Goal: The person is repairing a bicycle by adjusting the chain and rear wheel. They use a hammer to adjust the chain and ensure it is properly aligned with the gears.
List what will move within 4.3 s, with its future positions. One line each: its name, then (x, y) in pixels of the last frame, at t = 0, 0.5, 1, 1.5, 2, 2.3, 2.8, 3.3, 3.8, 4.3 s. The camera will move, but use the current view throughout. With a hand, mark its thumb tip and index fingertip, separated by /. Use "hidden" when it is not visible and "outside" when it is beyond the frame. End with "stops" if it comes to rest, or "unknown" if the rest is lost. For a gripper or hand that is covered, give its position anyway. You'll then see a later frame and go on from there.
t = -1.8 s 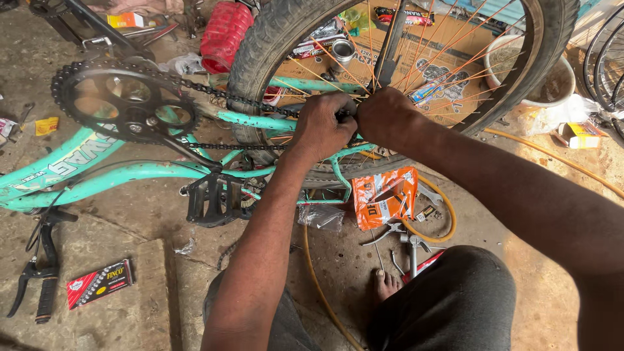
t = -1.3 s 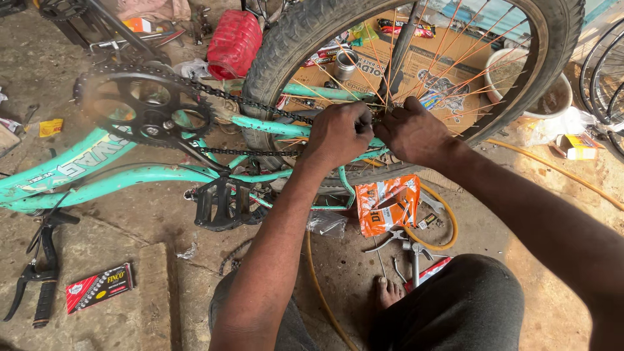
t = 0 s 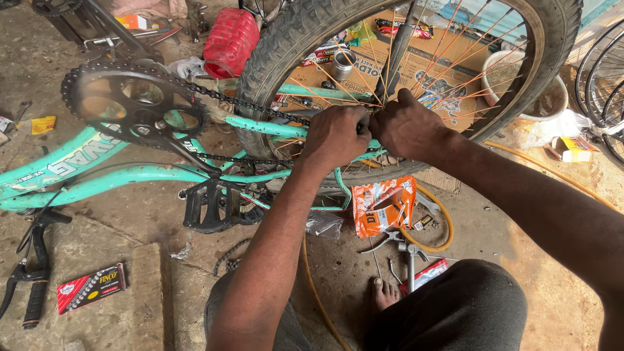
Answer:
black bicycle chain: (263, 109) (268, 119) (275, 113) (280, 113) (334, 121) (357, 124) (358, 123) (372, 118) (374, 120) (302, 119)
left hand: (366, 131)/(360, 126) (365, 140)/(360, 131) (364, 134)/(362, 129) (376, 136)/(359, 127) (355, 130)/(353, 122) (330, 136)/(322, 136) (340, 134)/(334, 137) (369, 125)/(363, 120) (353, 139)/(350, 135) (372, 134)/(372, 114)
right hand: (388, 134)/(390, 127) (428, 119)/(431, 93) (428, 135)/(427, 111) (399, 128)/(398, 115) (384, 129)/(381, 125) (378, 131)/(380, 121) (375, 131)/(383, 118) (376, 125)/(376, 123) (382, 126)/(386, 131) (406, 132)/(411, 116)

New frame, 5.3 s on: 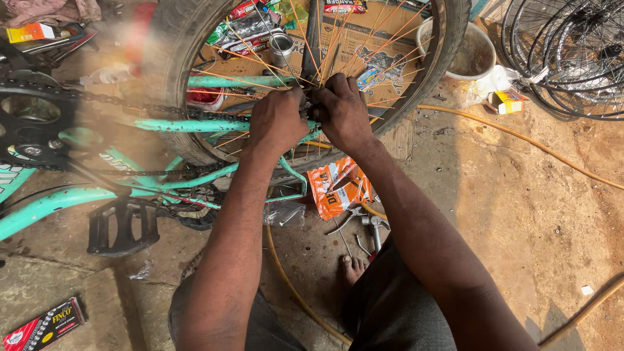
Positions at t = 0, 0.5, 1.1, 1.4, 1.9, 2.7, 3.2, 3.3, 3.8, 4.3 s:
black bicycle chain: (210, 115) (219, 114) (209, 123) (213, 124) (218, 117) (214, 112) (204, 113) (206, 112) (207, 112) (186, 109)
left hand: (298, 116)/(298, 106) (310, 115)/(305, 117) (300, 119)/(298, 121) (302, 117)/(297, 115) (306, 114)/(307, 110) (321, 90)/(306, 82) (319, 88)/(294, 83) (320, 89)/(296, 83) (315, 89)/(298, 83) (278, 114)/(279, 101)
right hand: (319, 113)/(313, 95) (329, 108)/(324, 98) (332, 112)/(327, 95) (328, 113)/(329, 96) (330, 110)/(327, 95) (322, 92)/(324, 87) (313, 101)/(311, 98) (312, 103)/(312, 101) (310, 112)/(310, 103) (305, 111)/(307, 100)

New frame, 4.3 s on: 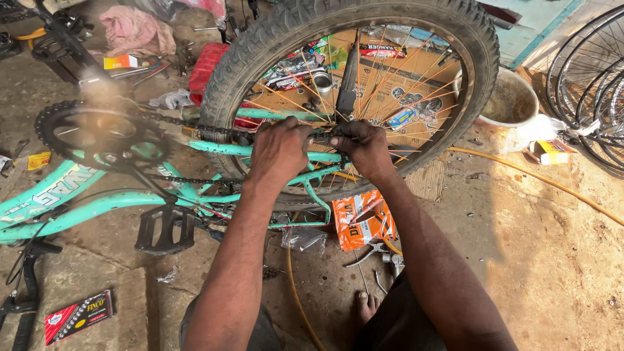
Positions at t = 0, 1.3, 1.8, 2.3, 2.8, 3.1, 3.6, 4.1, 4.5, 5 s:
black bicycle chain: (229, 132) (241, 138) (235, 138) (231, 137) (223, 129) (225, 132) (228, 131) (226, 131) (225, 135) (229, 132)
left hand: (308, 142)/(310, 131) (306, 152)/(318, 111) (306, 148)/(319, 108) (304, 145)/(315, 106) (301, 144)/(300, 129) (299, 144)/(304, 132) stops
right hand: (333, 142)/(336, 132) (327, 139)/(326, 130) (324, 141)/(322, 134) (321, 145)/(322, 137) (322, 144)/(326, 137) (324, 141)/(326, 133) (324, 137)/(325, 127) (320, 143)/(321, 132) stops

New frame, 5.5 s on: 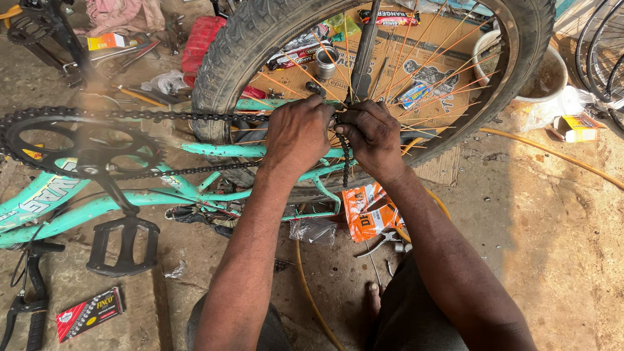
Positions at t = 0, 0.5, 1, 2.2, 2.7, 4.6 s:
black bicycle chain: (236, 117) (237, 115) (240, 111) (243, 116) (243, 113) (153, 206)
left hand: (320, 125)/(323, 121) (322, 126)/(325, 120) (321, 124)/(324, 120) (327, 117)/(332, 95) (333, 113)/(325, 100) unknown
right hand: (337, 128)/(341, 119) (335, 128)/(341, 118) (338, 127)/(343, 117) (429, 96)/(440, 95) (351, 120)/(347, 109) (247, 136)/(251, 135)

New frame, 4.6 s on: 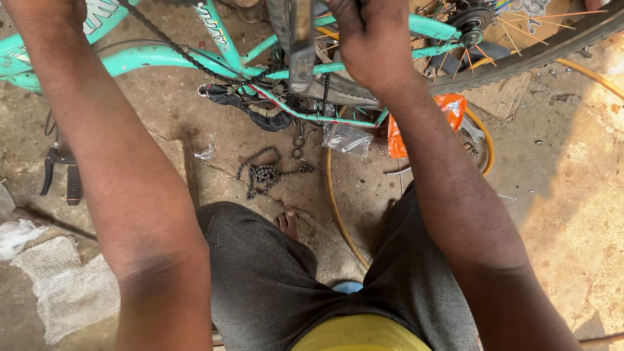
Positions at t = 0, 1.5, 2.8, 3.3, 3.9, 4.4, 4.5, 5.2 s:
black bicycle chain: (200, 66) (209, 91) (296, 192) (300, 192) (301, 197) stops
steel claw hammer: (432, 183) (432, 183) (432, 183) (432, 183) (432, 183) (431, 187) (431, 190) (380, 180)
right hand: outside (511, 80)/(508, 79) (367, 170)/(367, 162) (365, 165)/(366, 159) (370, 164)/(366, 158) (426, 194)/(438, 188) (425, 200)/(431, 203) (388, 193)/(388, 177)

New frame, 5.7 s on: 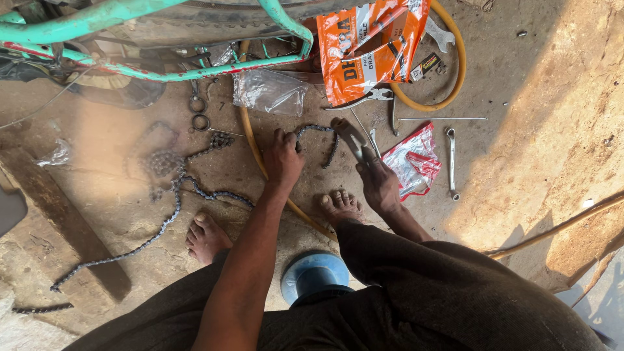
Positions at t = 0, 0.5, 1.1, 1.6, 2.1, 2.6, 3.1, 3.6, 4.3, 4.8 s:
steel claw hammer: (359, 148) (339, 139) (353, 146) (339, 142) (391, 144) stops
right hand: (363, 168)/(366, 150) (344, 158)/(349, 136) (351, 164)/(358, 143) (344, 162)/(345, 137) (335, 162)/(333, 156) (328, 155)/(323, 150) (326, 153)/(328, 141) (327, 132)/(326, 126) (316, 131)/(316, 124) (317, 132)/(316, 123)

